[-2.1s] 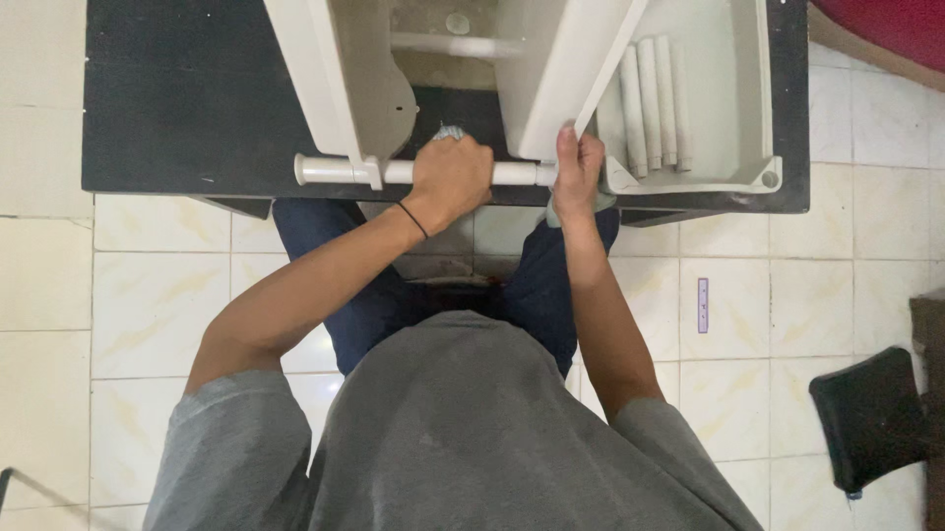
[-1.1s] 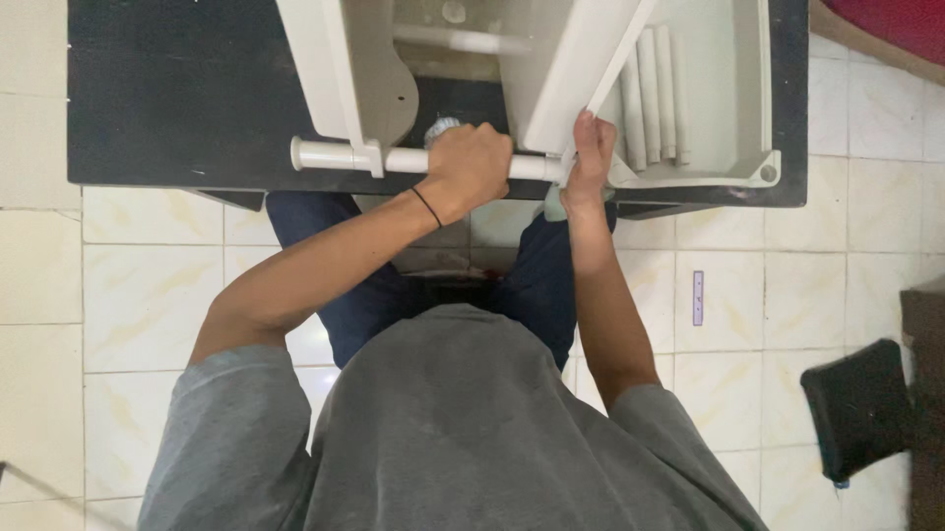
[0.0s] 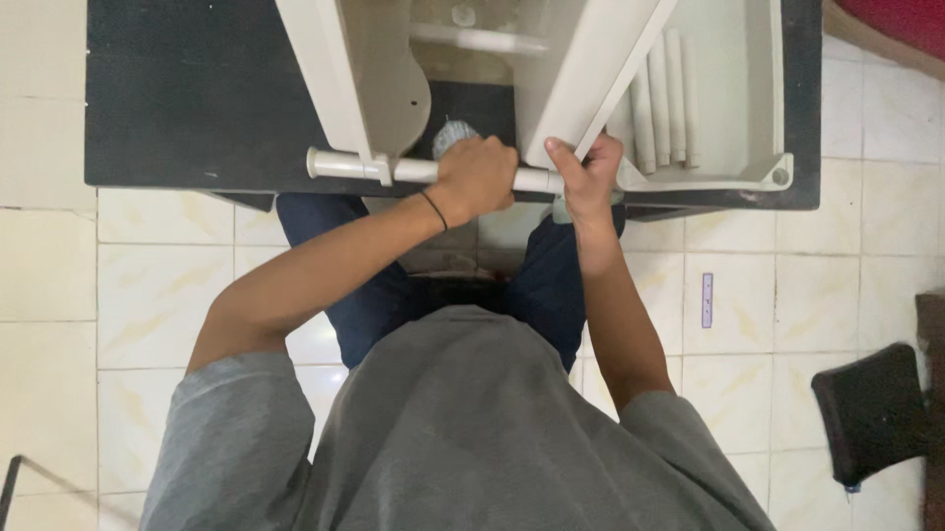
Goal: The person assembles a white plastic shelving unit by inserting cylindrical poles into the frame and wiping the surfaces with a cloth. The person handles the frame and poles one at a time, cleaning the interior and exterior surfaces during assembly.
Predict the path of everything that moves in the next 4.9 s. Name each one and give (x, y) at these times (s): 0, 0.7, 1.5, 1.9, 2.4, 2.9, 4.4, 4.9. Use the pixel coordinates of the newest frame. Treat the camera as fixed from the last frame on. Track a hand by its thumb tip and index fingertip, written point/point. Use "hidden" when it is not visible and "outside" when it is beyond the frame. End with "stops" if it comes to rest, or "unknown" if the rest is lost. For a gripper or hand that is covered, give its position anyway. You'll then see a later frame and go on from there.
white plastic shelving unit: (465, 66) (477, 73) (496, 62) (504, 47) (505, 48) (494, 43) (438, 10) outside
left hand: (503, 202)/(497, 179) (497, 201)/(496, 180) (324, 89)/(309, 68) (331, 51)/outside (282, 24)/outside (408, 145)/(356, 40) unknown
right hand: (551, 143)/(550, 144) (549, 151)/(552, 150) (587, 128)/(593, 116) (586, 148)/(593, 114) (595, 152)/(602, 120) (556, 173)/(553, 158) outside (621, 30)/outside

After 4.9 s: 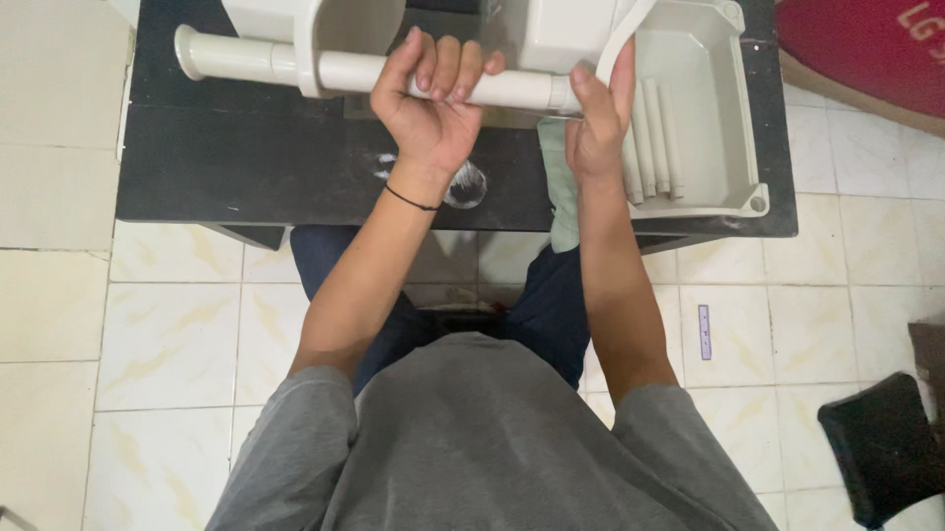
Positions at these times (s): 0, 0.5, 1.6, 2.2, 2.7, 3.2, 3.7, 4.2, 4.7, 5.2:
white plastic shelving unit: (436, 30) (440, 83) (446, 106) (456, 104) (446, 102) (439, 108) (432, 113) (446, 106) (441, 97) (432, 95)
left hand: (408, 29)/(412, 88) (405, 137)/(415, 177) (401, 168)/(423, 201) (439, 166)/(439, 199) (387, 159)/(418, 192) (406, 162)/(416, 201) (374, 161)/(402, 196) (386, 146)/(402, 186) (391, 148)/(400, 187) (387, 145)/(414, 180)
right hand: (582, 74)/(617, 3) (536, 177)/(562, 118) (545, 185)/(562, 160) (566, 169)/(575, 142) (556, 161)/(567, 133) (547, 164)/(566, 137) (533, 174)/(545, 146) (538, 160)/(554, 130) (533, 161)/(560, 130) (528, 159)/(542, 130)

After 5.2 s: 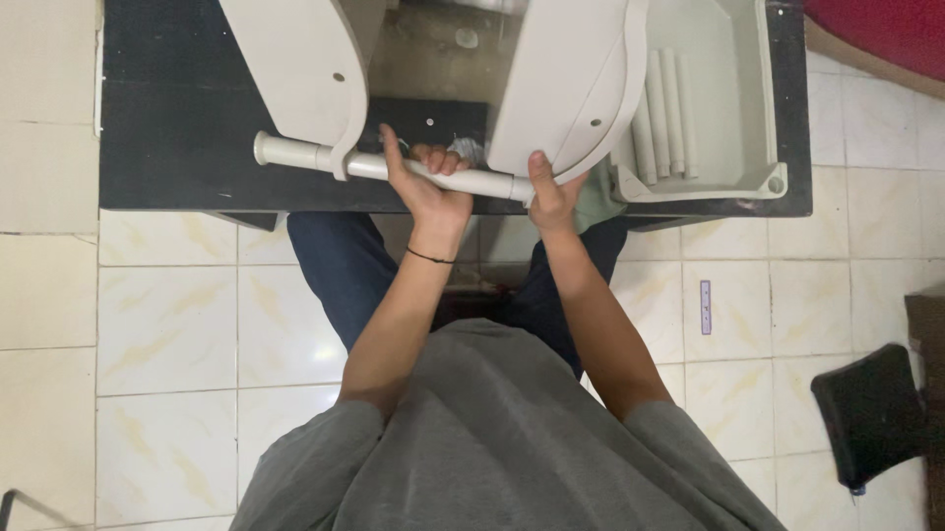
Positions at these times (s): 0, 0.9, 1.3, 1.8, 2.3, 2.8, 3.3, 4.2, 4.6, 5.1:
white plastic shelving unit: (437, 77) (411, 77) (449, 67) (487, 62) (459, 56) (437, 49) (444, 48) (432, 48) (417, 22) (395, 13)
light green cloth: (596, 199) (596, 199) (596, 199) (596, 199) (596, 199) (578, 163) (595, 167) (585, 141) (504, 72) (501, 51)
left hand: (389, 131)/(417, 168) (470, 152)/(482, 158) (512, 147)/(545, 162) (241, 205)/(283, 218) (319, 141)/(317, 86) (279, 95)/(281, 46) (358, 154)/(329, 140) (457, 83)/(433, 101) outside/(300, 33) (447, 120)/(432, 99)
right hand: (538, 150)/(554, 117) (537, 157)/(553, 138) (554, 150)/(570, 144) (586, 125)/(614, 103) (542, 113)/(566, 81) (574, 199)/(589, 166) (588, 202)/(596, 187) (610, 128)/(585, 102) (507, 110)/(488, 53) (510, 46)/(504, 38)

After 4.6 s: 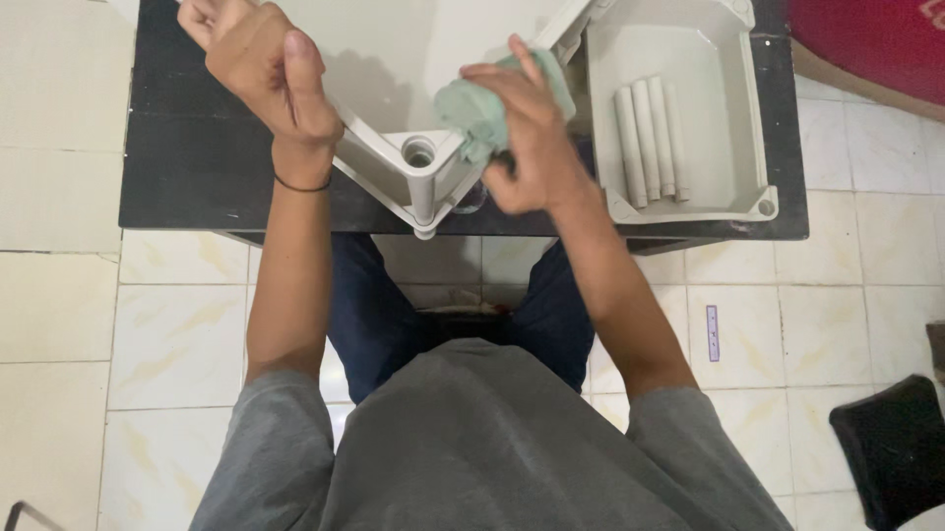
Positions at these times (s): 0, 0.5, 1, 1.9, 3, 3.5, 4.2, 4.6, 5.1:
white plastic shelving unit: (406, 66) (386, 59) (416, 77) (464, 85) (443, 50) (447, 57) (436, 46) (443, 47) (437, 38)
light green cloth: (487, 106) (484, 87) (437, 163) (464, 180) outside (396, 14) outside outside (477, 90)
left hand: (303, 45)/(303, 79) (435, 150)/(421, 132) (382, 152)/(370, 166) (256, 99)/(257, 93) (360, 124)/(233, 22) (364, 116)/(300, 13) (424, 134)/(407, 151) (429, 135)/(410, 153) (421, 131)/(412, 136)
right hand: (492, 140)/(474, 90) (494, 83)/(491, 76) (409, 178)/(422, 153) (448, 155)/(480, 169) (503, 4)/outside (442, 58)/(384, 1) outside (426, 8)/outside (507, 124)/(458, 57)

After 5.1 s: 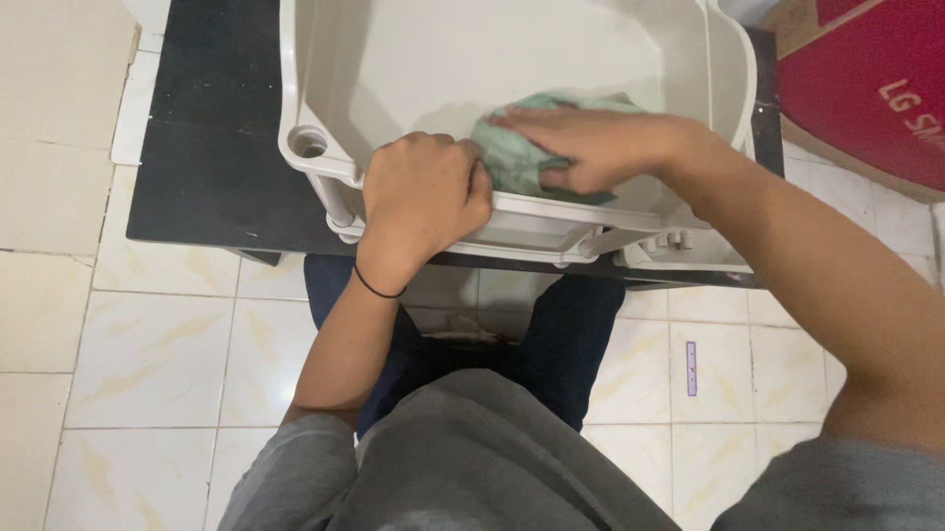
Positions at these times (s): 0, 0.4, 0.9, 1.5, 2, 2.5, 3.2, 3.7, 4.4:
white plastic shelving unit: (509, 91) (518, 98) (525, 107) (531, 114) (529, 109) (512, 103) (496, 96) stops
light green cloth: (539, 143) (589, 124) (635, 119) (593, 192) (576, 236) (689, 208) (728, 266) (713, 212) (724, 181)
left hand: (476, 175)/(463, 177) (475, 179)/(455, 183) (479, 176)/(456, 181) (468, 137)/(451, 153) (461, 137)/(447, 154) (627, 209)/(617, 190) (654, 223)/(640, 189) (651, 225)/(644, 196) (658, 226)/(644, 198)
right hand: (548, 169)/(507, 101) (572, 108)/(599, 108) (632, 96)/(633, 89) (588, 243)/(590, 201) (539, 278)/(544, 277) (708, 206)/(733, 185) (743, 296)/(756, 267) (733, 227)/(709, 199) (716, 191)/(703, 189)

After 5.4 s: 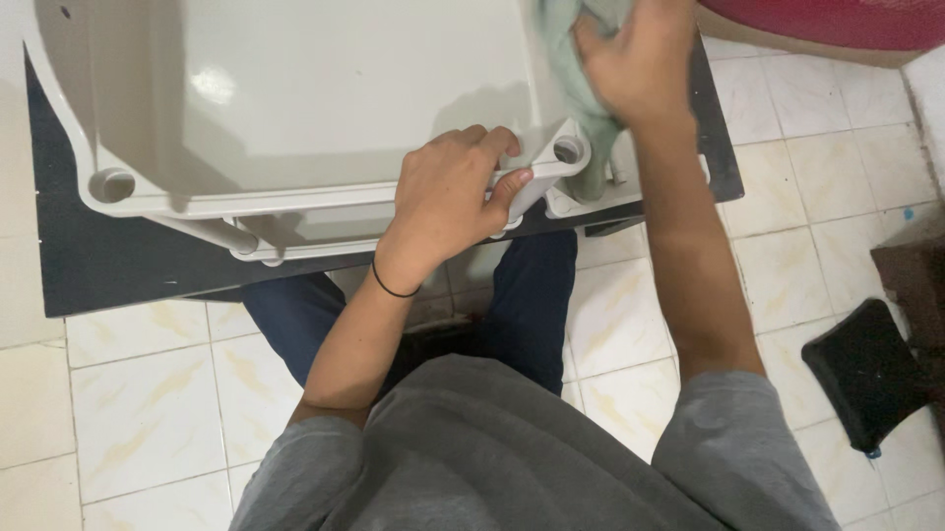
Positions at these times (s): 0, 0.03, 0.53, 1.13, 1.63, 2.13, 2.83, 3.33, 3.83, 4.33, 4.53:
white plastic shelving unit: (325, 89) (323, 87) (321, 97) (316, 95) (326, 85) (332, 99) (383, 119) (370, 133) (375, 129) (336, 140) (340, 138)
light green cloth: (579, 66) (549, 42) (524, 32) (525, 30) (551, 1) (566, 47) (495, 130) (486, 173) (394, 195) (418, 185) (383, 226)
left hand: (526, 177)/(512, 155) (527, 178)/(513, 155) (532, 185)/(518, 180) (526, 192)/(508, 190) (500, 182)/(504, 170) (434, 213)/(432, 213) (346, 263)/(343, 256) (368, 227)/(347, 211) (328, 223)/(348, 194) (293, 236)/(318, 203) (295, 230)/(318, 200)
right hand: (581, 22)/outside (573, 28)/outside (571, 61)/outside (575, 47)/outside (551, 14)/(571, 5) (581, 27)/(586, 2) (484, 161)/(494, 133) (506, 185)/(520, 138) (370, 242)/(382, 229) (398, 236)/(410, 220) (369, 280)/(382, 267)

